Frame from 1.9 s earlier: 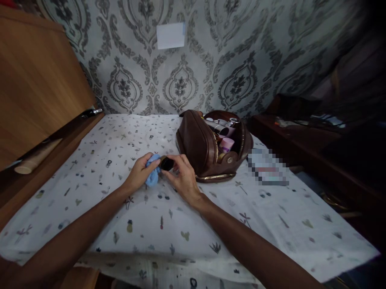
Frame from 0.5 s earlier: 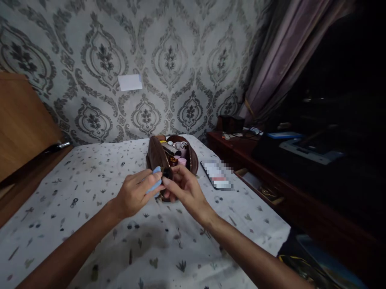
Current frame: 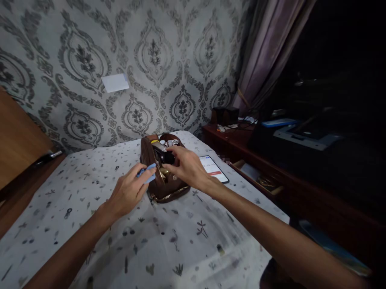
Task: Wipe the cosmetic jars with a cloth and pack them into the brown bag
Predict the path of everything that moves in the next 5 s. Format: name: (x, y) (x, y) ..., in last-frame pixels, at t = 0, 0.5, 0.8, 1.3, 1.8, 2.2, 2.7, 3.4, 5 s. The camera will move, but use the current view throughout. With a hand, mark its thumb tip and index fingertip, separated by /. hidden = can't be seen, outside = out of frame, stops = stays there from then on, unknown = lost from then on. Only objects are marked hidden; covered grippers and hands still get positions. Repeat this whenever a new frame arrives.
blue cloth: (147, 169) (146, 172) (142, 178) (140, 178) (136, 184) (135, 190) (131, 189) (134, 185) (100, 191)
small black cosmetic jar: (168, 158) (166, 163) (163, 165) (163, 165) (163, 165) hidden hidden hidden hidden
left hand: (146, 178)/(156, 170) (146, 178)/(156, 170) (145, 177)/(151, 167) (146, 171)/(146, 159) (145, 173)/(145, 160) (146, 177)/(145, 163) (146, 178)/(146, 165) (145, 176)/(147, 165) (147, 132)/(150, 138)
right hand: (165, 165)/(165, 153) (165, 166)/(165, 161) (173, 153)/(172, 154) (172, 146)/(169, 144) (173, 147)/(172, 145) (171, 154)/(176, 148) (164, 149)/(172, 149) (145, 152)/(154, 144) (146, 151)/(154, 146)

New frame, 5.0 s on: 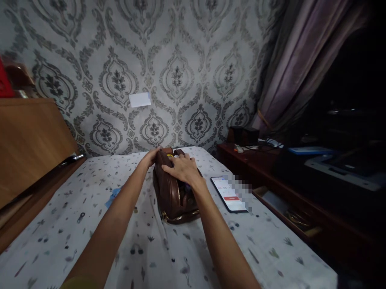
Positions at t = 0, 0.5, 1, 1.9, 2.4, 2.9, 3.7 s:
left hand: (163, 145)/(164, 151) (164, 143)/(165, 144) (170, 147)/(169, 139) (172, 155)/(180, 150) (173, 160)/(184, 152) (180, 178)/(196, 173) (174, 182)/(190, 174)
right hand: (163, 165)/(169, 160) (162, 166)/(169, 161) (162, 165)/(171, 162) (186, 165)/(185, 160) (185, 171)/(182, 166) (186, 172)/(184, 160) (192, 175)/(186, 163)

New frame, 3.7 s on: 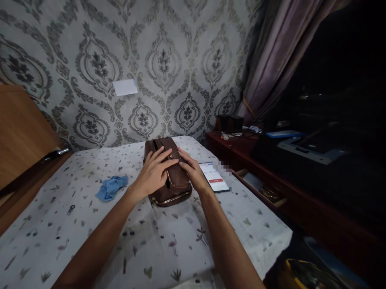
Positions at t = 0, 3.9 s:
left hand: (162, 169)/(178, 160) (156, 139)/(154, 139)
right hand: (178, 161)/(174, 151) (164, 168)/(169, 154)

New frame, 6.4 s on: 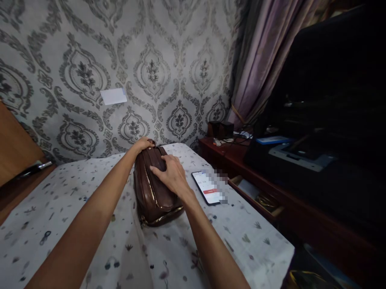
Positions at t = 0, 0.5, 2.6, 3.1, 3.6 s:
left hand: (155, 142)/(153, 145) (155, 145)/(151, 145) (142, 144)/(143, 147) (157, 140)/(155, 140) (156, 142)/(153, 142)

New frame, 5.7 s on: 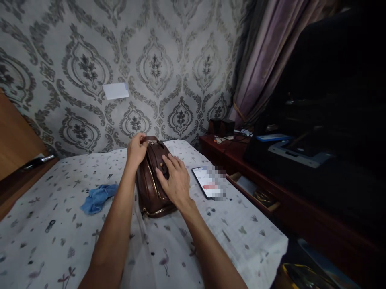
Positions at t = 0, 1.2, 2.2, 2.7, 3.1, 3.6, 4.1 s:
left hand: (147, 143)/(148, 139) (157, 142)/(156, 144) (156, 143)/(154, 144) (143, 142)/(142, 145) (144, 142)/(141, 148) (152, 146)/(156, 145) (162, 154)/(163, 149)
right hand: (159, 168)/(162, 156) (157, 169)/(162, 155) (152, 167)/(159, 153) (153, 166)/(160, 152) (153, 165)/(160, 152) (165, 161)/(163, 155) (176, 160)/(171, 152)

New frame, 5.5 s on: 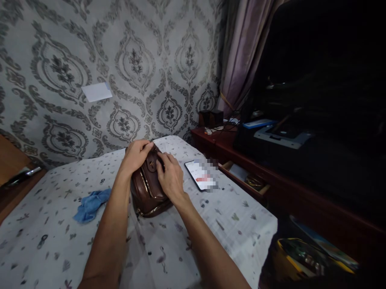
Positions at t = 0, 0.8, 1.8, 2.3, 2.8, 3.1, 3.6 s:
left hand: (152, 144)/(150, 153) (133, 147)/(132, 151) (156, 147)/(155, 152) (155, 150)/(154, 150) (135, 152)/(135, 156) (133, 152)/(134, 157) (135, 152)/(133, 161)
right hand: (159, 162)/(156, 153) (152, 163)/(154, 157) (161, 168)/(167, 158) (157, 171)/(166, 157) (148, 175)/(162, 158) (154, 179)/(173, 164) (154, 180)/(172, 164)

